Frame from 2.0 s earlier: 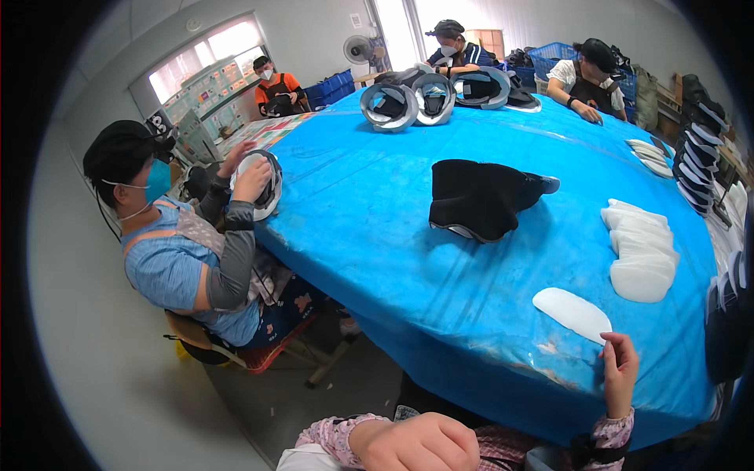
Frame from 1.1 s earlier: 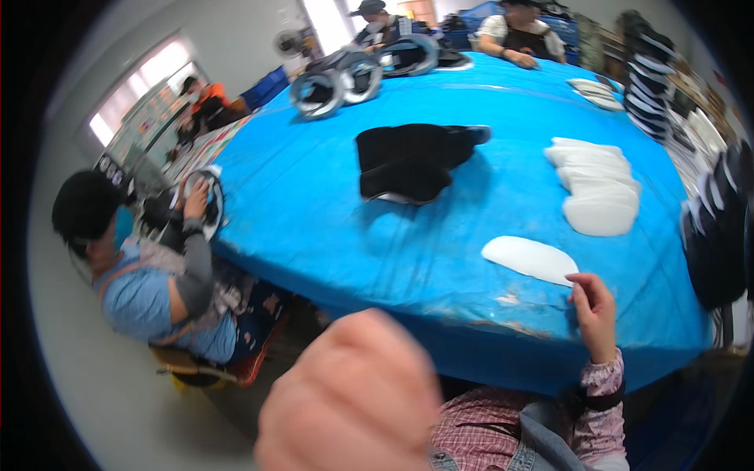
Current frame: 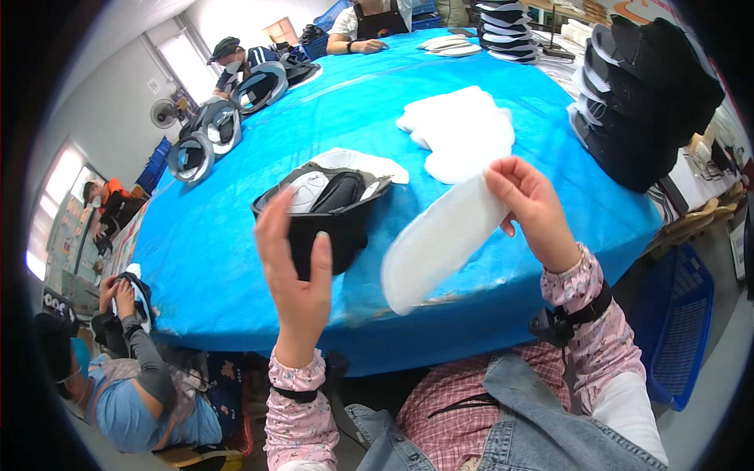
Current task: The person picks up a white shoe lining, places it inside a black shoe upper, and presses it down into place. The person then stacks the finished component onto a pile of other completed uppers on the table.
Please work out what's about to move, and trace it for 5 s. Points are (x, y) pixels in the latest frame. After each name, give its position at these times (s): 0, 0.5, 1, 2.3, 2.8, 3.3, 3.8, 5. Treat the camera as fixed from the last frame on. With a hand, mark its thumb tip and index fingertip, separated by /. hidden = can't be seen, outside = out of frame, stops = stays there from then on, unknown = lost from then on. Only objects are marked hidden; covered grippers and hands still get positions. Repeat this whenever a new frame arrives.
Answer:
black shoe upper: (326, 212) (326, 212) (326, 212) (319, 220) (374, 153) (417, 149) (420, 153) (428, 159)
white shoe lining: (445, 241) (449, 235) (421, 240) (395, 205) (432, 181) (406, 220) (396, 223) (399, 240)
left hand: (341, 241)/(294, 192) (435, 286)/(427, 224) (404, 241)/(401, 211) (248, 201)/(271, 197) (344, 211)/(336, 187) (366, 202)/(368, 191) (370, 209)/(365, 192) (391, 290)/(354, 293)
right hand: (488, 178)/(481, 177) (459, 191)/(434, 167) (456, 247)/(468, 219) (430, 187)/(430, 218) (478, 165)/(471, 174) (420, 213)/(438, 219) (409, 214)/(428, 220) (402, 211)/(418, 218)

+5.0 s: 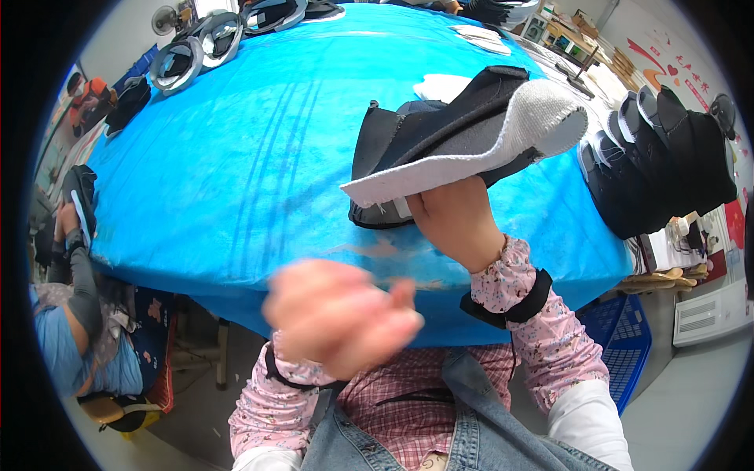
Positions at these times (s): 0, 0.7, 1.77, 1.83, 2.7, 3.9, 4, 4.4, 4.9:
black shoe upper: (454, 135) (426, 117) (458, 148) (457, 150) (345, 158) (323, 173) (319, 170) (315, 170) (312, 170)
white shoe lining: (398, 208) (413, 209) hidden hidden (405, 189) (377, 199) (381, 193) (377, 201) (370, 206)
left hand: (403, 264)/(393, 263) (410, 197)/(409, 165) (417, 202)/(407, 181) (416, 198)/(406, 179) (378, 206)/(376, 168) (358, 215)/(347, 184) (361, 215)/(349, 184) (350, 215)/(341, 189) (343, 209)/(334, 190)
right hand: (413, 179)/(423, 192) (421, 184)/(429, 188) (462, 186)/(469, 191) (460, 188)/(468, 192) (424, 206)/(444, 189) (403, 196)/(415, 193) (402, 196)/(414, 186) (405, 198)/(411, 176) (407, 208)/(413, 169)

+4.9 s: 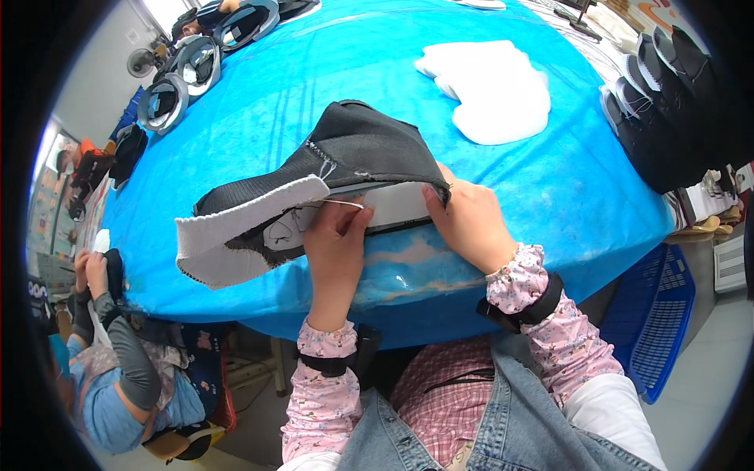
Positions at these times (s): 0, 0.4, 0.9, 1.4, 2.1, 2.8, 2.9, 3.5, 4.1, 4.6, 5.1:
black shoe upper: (324, 183) (324, 179) (307, 174) (353, 144) (401, 145) (402, 150) (385, 154) (414, 160) (386, 140) hidden hidden
white shoe lining: (395, 205) (388, 211) (397, 188) (438, 255) (430, 271) (400, 278) (393, 284) (397, 285) (702, 205) hidden hidden
left hand: (367, 213)/(354, 194) (345, 220)/(339, 201) (395, 247)/(399, 204) (401, 288)/(408, 282) (407, 308)/(406, 312) (309, 276)/(301, 255) (297, 284)/(281, 269) (373, 291)/(354, 317) (425, 285)/(430, 263) (368, 241)/(376, 230) (368, 244)/(374, 234)
right hand: (434, 199)/(432, 157) (431, 204)/(428, 160) (427, 185)/(427, 167) (458, 291)/(468, 259) (478, 280)/(466, 265) (482, 271)/(463, 256) (480, 277)/(468, 261) (471, 290)/(457, 276) (455, 264)/(440, 237) unknown

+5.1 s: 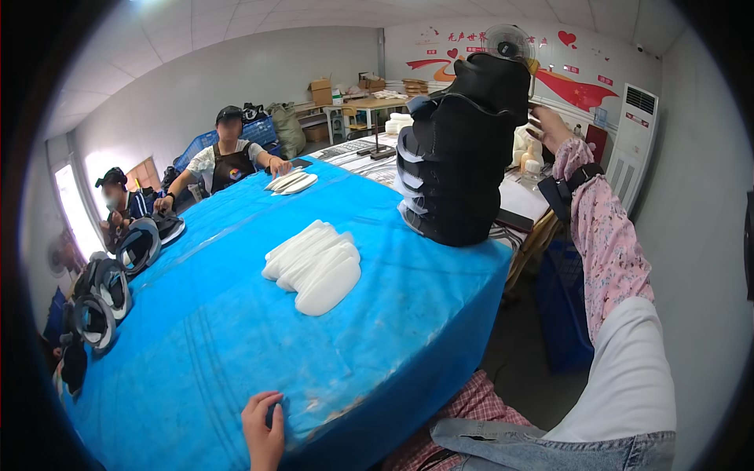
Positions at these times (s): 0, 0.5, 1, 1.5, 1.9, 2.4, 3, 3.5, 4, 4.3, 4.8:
black shoe upper: (481, 89) (494, 79) (466, 86) (457, 89) (448, 101) (465, 101) (449, 100) stops
left hand: (282, 409)/(283, 401) (284, 409)/(286, 402) (284, 412)/(286, 405) (284, 413)/(285, 404) (281, 415)/(281, 405) (284, 415)/(285, 405) (285, 412)/(286, 402) (285, 394)/(284, 381) (254, 333)/(252, 321) (269, 339)/(266, 326) (266, 340)/(269, 332)
right hand: (533, 104)/(526, 103) (514, 55)/(531, 50) (505, 88)/(532, 79) (459, 79)/(473, 55) (449, 96)/(465, 75) (477, 91)/(494, 67) (365, 258)/(359, 230) (357, 281)/(358, 249) (354, 276)/(364, 254) (359, 268)/(367, 251) (358, 278)/(359, 257)

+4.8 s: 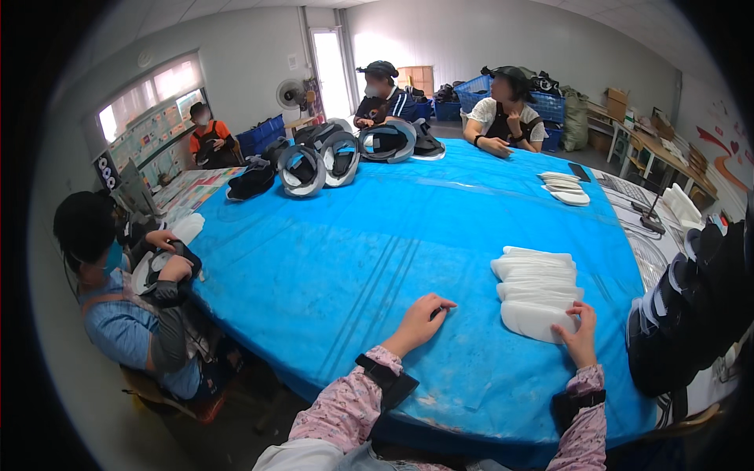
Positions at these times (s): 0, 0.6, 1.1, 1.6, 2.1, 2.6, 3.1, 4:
white shoe lining: (538, 321) (554, 314) (567, 341) (561, 342) (566, 353) (558, 359) (525, 337) (479, 313)
left hand: (445, 312)/(453, 307) (444, 311)/(453, 307) (488, 324)/(496, 314) outside (490, 285)/(497, 280) (488, 321)/(495, 317) (498, 341)/(508, 330) (440, 278)/(453, 276)
right hand: (554, 329)/(569, 314) (577, 310)/(580, 316) (585, 309)/(584, 327) (582, 307)/(581, 323) (586, 307)/(585, 315) (582, 295)/(573, 300) (568, 297)/(561, 297) (505, 344)/(510, 344)

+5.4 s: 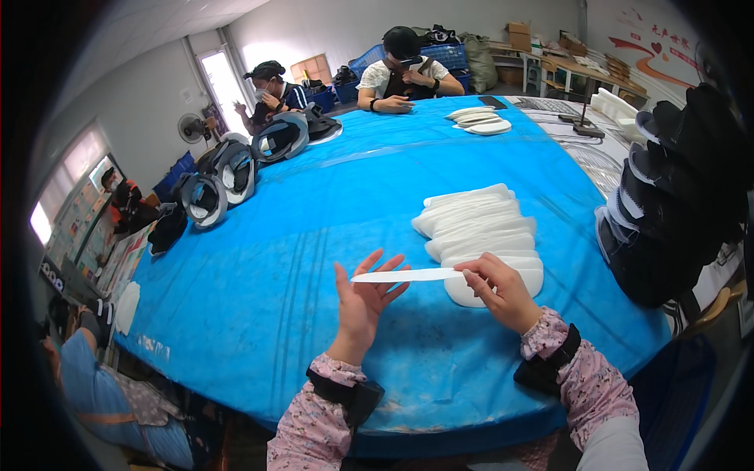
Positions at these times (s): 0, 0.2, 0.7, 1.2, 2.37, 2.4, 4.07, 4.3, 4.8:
white shoe lining: (409, 276) (418, 275) (420, 276) (416, 283) (286, 162) (287, 167) (409, 254) (401, 265) (406, 271)
left hand: (343, 260)/(383, 252) (358, 259)/(386, 252) (363, 260)/(389, 257) (347, 260)/(386, 258) (357, 253)/(387, 251) (353, 252)/(382, 251) (340, 246)/(361, 239) (356, 250)/(382, 250) (362, 257)/(367, 245)
right hand: (467, 277)/(460, 271) (468, 278)/(462, 270) (465, 282)/(463, 271) (463, 293)/(454, 279) (334, 182)/(350, 189) (322, 181)/(342, 188) (449, 278)/(447, 302) (441, 290)/(436, 285) (437, 290)/(434, 267)

